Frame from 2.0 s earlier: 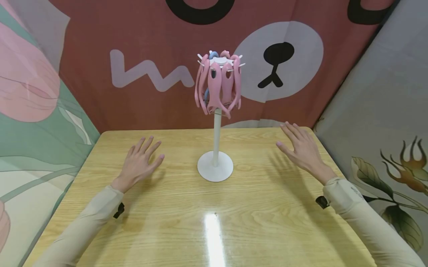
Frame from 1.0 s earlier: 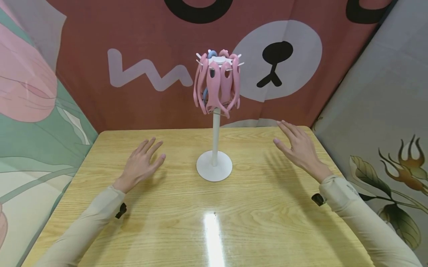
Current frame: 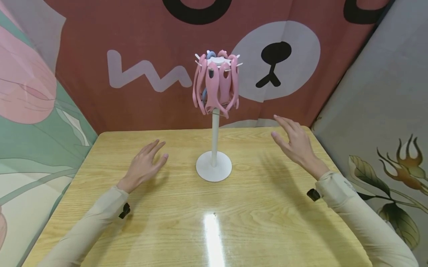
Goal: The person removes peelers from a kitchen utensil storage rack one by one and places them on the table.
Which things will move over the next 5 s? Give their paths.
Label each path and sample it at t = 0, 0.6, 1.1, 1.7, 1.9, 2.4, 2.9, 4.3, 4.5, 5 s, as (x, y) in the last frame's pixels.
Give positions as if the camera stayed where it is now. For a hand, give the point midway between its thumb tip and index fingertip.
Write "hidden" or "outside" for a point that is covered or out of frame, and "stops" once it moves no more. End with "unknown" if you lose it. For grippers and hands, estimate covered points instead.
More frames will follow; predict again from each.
left hand: (167, 149) (169, 150) (169, 150) (172, 150) (172, 149) (174, 150) (177, 148) (184, 148) stops
right hand: (275, 125) (275, 120) (274, 117) (271, 114) (270, 114) (268, 112) (262, 110) (259, 105) (258, 104) (253, 101)

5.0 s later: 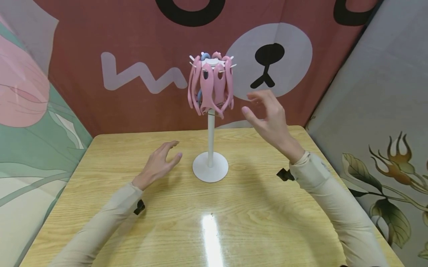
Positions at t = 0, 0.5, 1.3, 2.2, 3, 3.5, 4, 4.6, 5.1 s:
left hand: (181, 148) (186, 148) (193, 147) (200, 144) (210, 143) (212, 141) (215, 142) stops
right hand: (248, 102) (246, 99) (241, 96) (238, 93) (232, 92) stops

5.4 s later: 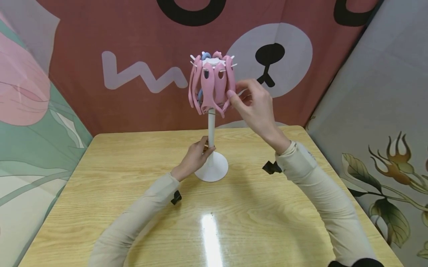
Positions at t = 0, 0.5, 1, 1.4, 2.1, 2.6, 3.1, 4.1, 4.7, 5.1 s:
pink Y-shaped peeler: (231, 83) (233, 83) (236, 83) (239, 84) (245, 89) (246, 93) (247, 100) (248, 113) (248, 122) (246, 128)
right hand: (233, 91) (235, 90) (238, 90) (240, 92) (246, 97) (248, 99) (249, 106) (250, 118) (251, 127) (248, 132)

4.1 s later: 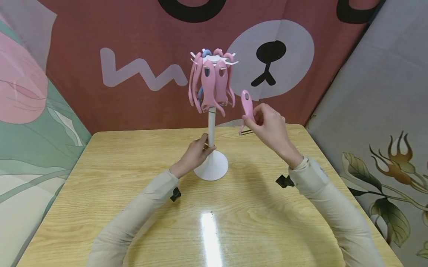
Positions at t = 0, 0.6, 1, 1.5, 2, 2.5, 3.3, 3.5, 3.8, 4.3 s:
pink Y-shaped peeler: (249, 112) (249, 121) (246, 127) (245, 132) (244, 136) (243, 143) (240, 149) (240, 149) (240, 151) (240, 155)
right hand: (251, 116) (251, 126) (249, 131) (247, 136) (247, 141) (245, 147) (243, 152) (243, 153) (243, 154) (243, 158)

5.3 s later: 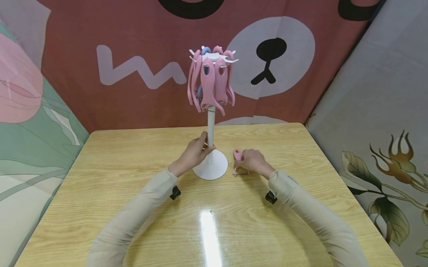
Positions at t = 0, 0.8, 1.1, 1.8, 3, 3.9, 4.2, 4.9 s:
right hand: (241, 164) (242, 164) (244, 159) (241, 149) (238, 142) (239, 135) (239, 132) (245, 120)

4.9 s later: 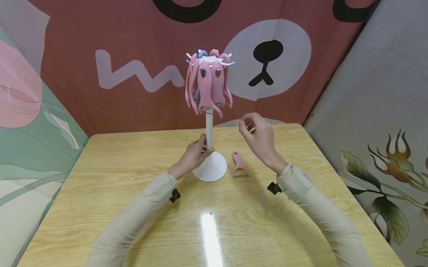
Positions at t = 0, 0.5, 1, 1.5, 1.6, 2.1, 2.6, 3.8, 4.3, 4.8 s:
right hand: (243, 121) (239, 116) (236, 109) (233, 103) (232, 102) (226, 99) (222, 95) (218, 96) (219, 95) (222, 94)

